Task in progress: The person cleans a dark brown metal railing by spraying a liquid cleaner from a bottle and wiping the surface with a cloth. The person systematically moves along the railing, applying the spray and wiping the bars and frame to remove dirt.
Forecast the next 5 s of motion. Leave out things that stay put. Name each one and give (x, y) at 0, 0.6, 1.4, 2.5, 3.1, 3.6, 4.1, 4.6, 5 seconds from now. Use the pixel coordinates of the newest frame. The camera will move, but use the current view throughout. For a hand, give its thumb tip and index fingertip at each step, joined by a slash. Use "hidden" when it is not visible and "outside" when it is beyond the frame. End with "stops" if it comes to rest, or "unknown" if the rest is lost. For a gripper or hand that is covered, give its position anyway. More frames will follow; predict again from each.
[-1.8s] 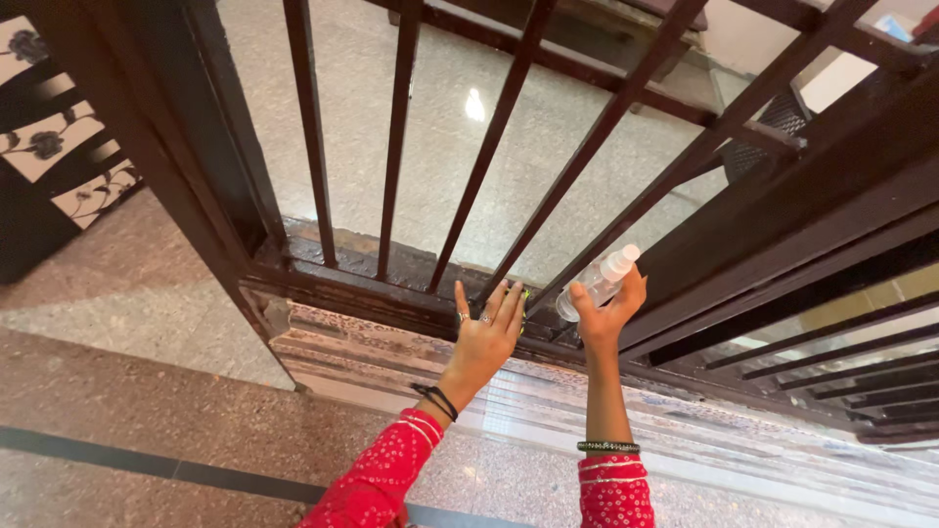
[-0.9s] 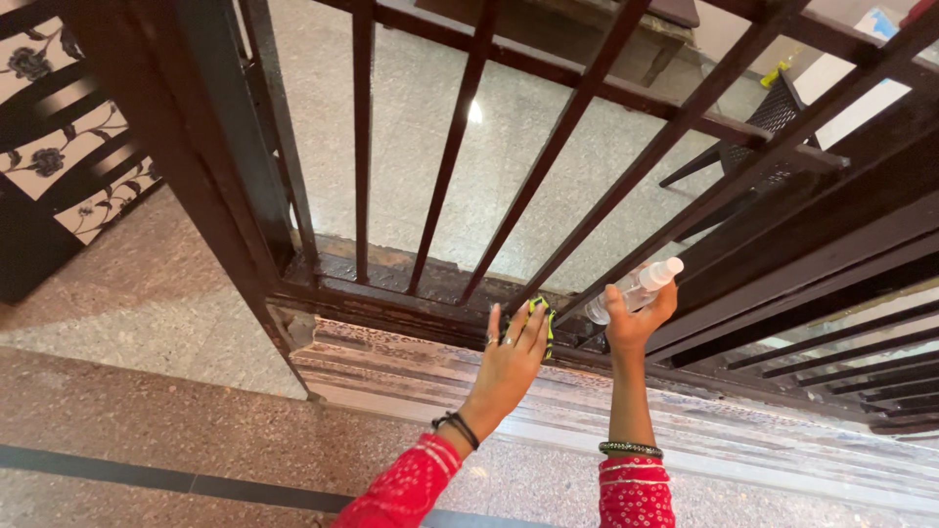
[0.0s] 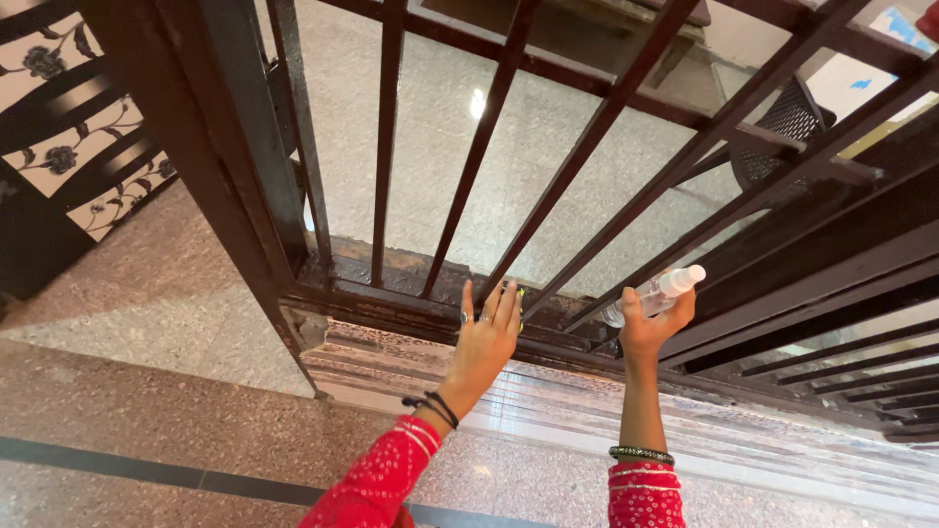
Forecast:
yellow-green and black cloth: (511, 305) (505, 311) (454, 294) (389, 310) (410, 279) (411, 283) (382, 303) (370, 267) (363, 280)
left hand: (504, 327)/(512, 297) (501, 333)/(510, 301) (461, 312)/(466, 286) (387, 336)/(375, 300) (402, 299)/(420, 264) (406, 299)/(419, 268) (369, 328)/(369, 291) (361, 288)/(376, 253) (364, 310)/(376, 272)

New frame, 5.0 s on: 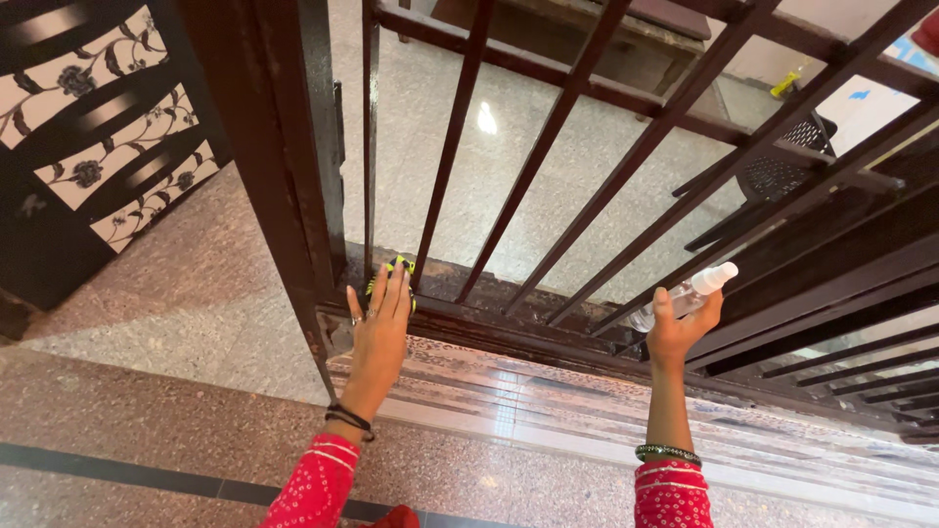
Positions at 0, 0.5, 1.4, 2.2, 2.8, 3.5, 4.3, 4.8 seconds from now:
clear spray bottle with white nozzle: (684, 298) (677, 292) (522, 408) (457, 352) (473, 360) (553, 383) (664, 354) (617, 355)
yellow-green and black cloth: (393, 283) (394, 272) (402, 271) (406, 277) (405, 276) (405, 274) (393, 309) (404, 295)
left hand: (395, 313)/(407, 275) (386, 300)/(405, 262) (401, 295)/(411, 265) (404, 301)/(413, 268) (406, 302)/(415, 269) (404, 300)/(415, 266) (398, 334)/(395, 301) (413, 311)/(409, 287)
right hand: (661, 290)/(694, 274) (657, 286)/(691, 267) (537, 384)/(567, 351) (444, 335)/(466, 308) (466, 341)/(491, 317) (550, 361)/(584, 348) (650, 326)/(693, 300) (599, 339)/(616, 320)

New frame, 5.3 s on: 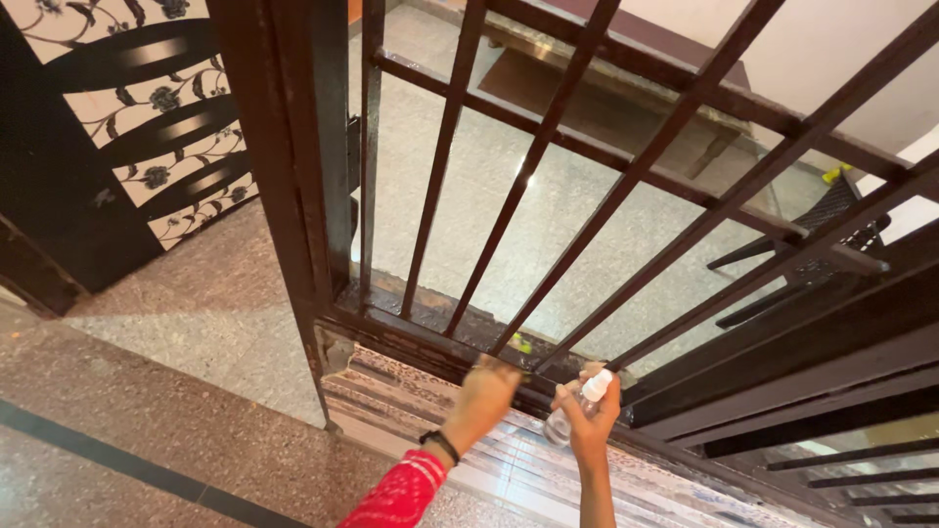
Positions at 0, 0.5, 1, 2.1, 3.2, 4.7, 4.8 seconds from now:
yellow-green and black cloth: (512, 351) (557, 361) (441, 320) (559, 365) (324, 306) (402, 302) (407, 295)
left hand: (507, 380)/(514, 377) (545, 395)/(544, 394) (433, 346)/(437, 342) (565, 413)/(562, 406) (333, 313)/(319, 300) (400, 322)/(409, 292) (400, 319)/(414, 287)

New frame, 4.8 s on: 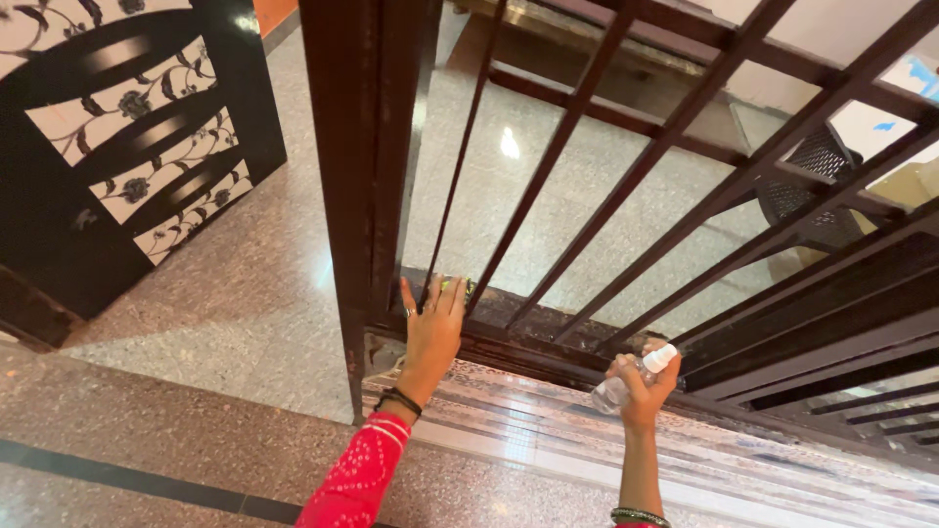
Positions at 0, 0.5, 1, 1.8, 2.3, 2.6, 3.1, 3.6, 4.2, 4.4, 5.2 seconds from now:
clear spray bottle with white nozzle: (632, 378) (630, 381) (629, 375) (632, 379) (635, 380) (636, 381) (636, 380) (636, 380) (633, 379) (635, 380) (595, 420)
yellow-green and black cloth: (453, 293) (453, 303) (475, 307) (489, 318) (490, 309) (494, 310) (494, 308) (493, 336) (549, 321) (547, 325) (566, 391)
left hand: (449, 317)/(460, 284) (452, 331)/(457, 300) (467, 328)/(475, 302) (494, 341)/(500, 315) (500, 334)/(506, 303) (503, 335)/(509, 305) (504, 333)/(509, 305) (490, 360)/(497, 321) (556, 344)/(555, 318) (553, 352)/(555, 322) (558, 409)/(563, 379)
right hand: (622, 364)/(648, 350) (618, 363)/(643, 346) (614, 360)/(640, 341) (617, 362)/(641, 346) (620, 360)/(645, 342) (622, 362)/(648, 344) (621, 362)/(646, 345) (620, 361)/(645, 346) (618, 361)/(644, 346) (620, 360)/(645, 345) (579, 401)/(606, 373)

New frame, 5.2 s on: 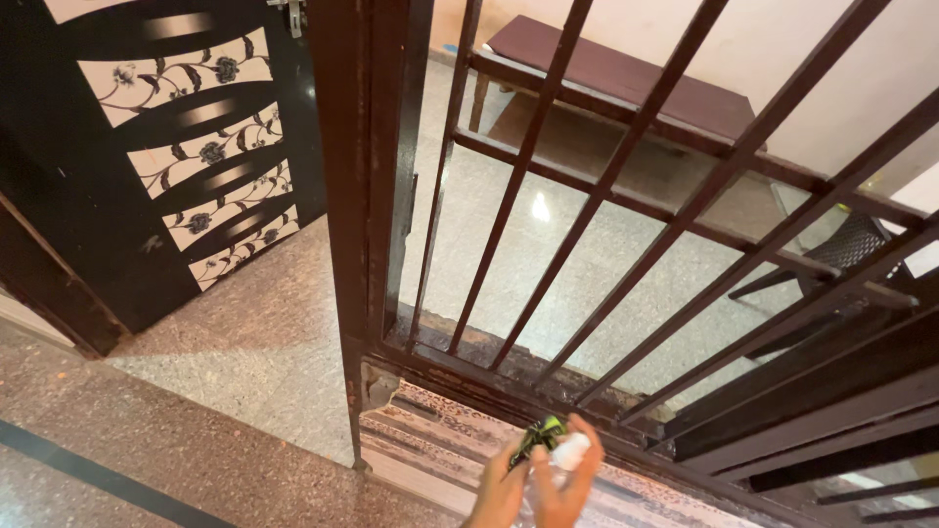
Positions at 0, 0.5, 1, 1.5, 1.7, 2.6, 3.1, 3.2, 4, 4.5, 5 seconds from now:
clear spray bottle with white nozzle: (558, 469) (501, 469) (459, 374) (469, 381) stops
yellow-green and black cloth: (537, 439) (538, 462) (555, 387) (557, 388) (557, 415) (597, 410) (697, 287) (692, 292) (573, 379) (847, 370) (720, 333)
left hand: (527, 456)/(535, 426) (492, 430)/(511, 427) (459, 379)/(464, 332) (471, 388)/(483, 345) stops
right hand: (544, 448)/(574, 423) (537, 463)/(538, 445) (547, 404)/(560, 373) (545, 416)/(552, 379) (566, 440)/(575, 403) (587, 424)/(606, 402) (707, 264)/(707, 262) (709, 268)/(700, 271) (577, 374)/(589, 366) (830, 392)/(903, 396) (736, 336)/(742, 327)

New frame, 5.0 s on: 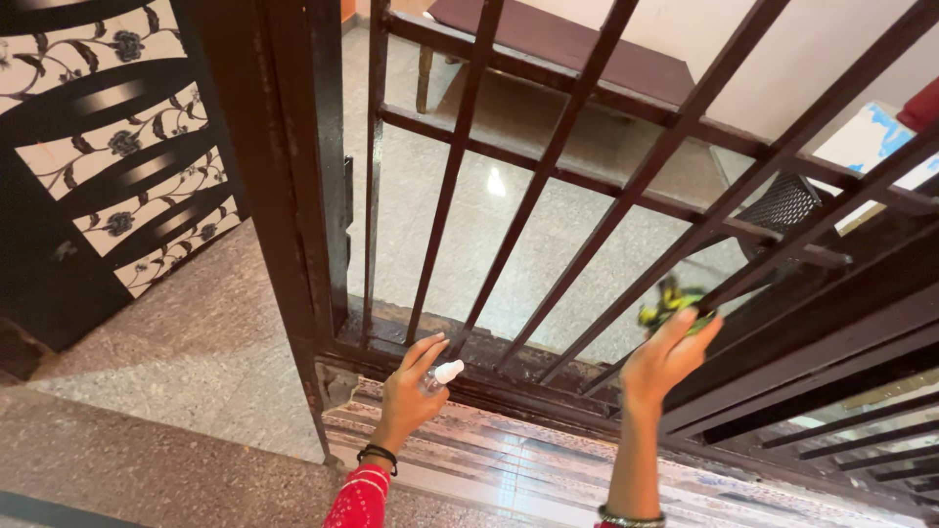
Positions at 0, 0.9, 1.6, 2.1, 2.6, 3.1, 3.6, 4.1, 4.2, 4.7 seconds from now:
clear spray bottle with white nozzle: (436, 378) (438, 384) (437, 387) (409, 399) (384, 319) (368, 310) (369, 307) (372, 310) (370, 309) (359, 312)
yellow-green and black cloth: (676, 308) (645, 365) (506, 266) (473, 340) (510, 290) (441, 252) (422, 305) (452, 358) (493, 381) (731, 288)
left hand: (440, 385)/(445, 343) (442, 388)/(447, 346) (440, 396)/(450, 352) (425, 398)/(423, 361) (399, 333)/(403, 293) (389, 317)/(385, 310) (392, 314)/(387, 306) (396, 313)/(391, 306) (395, 314)/(390, 306) (386, 315)/(380, 305)
right hand: (692, 311)/(697, 299) (616, 382)/(655, 366) (506, 275)/(514, 261) (478, 345)/(496, 332) (494, 319)/(525, 287) (461, 248)/(453, 235) (422, 314)/(426, 307) (450, 380)/(466, 356) (495, 389)/(513, 371) (778, 278)/(754, 272)

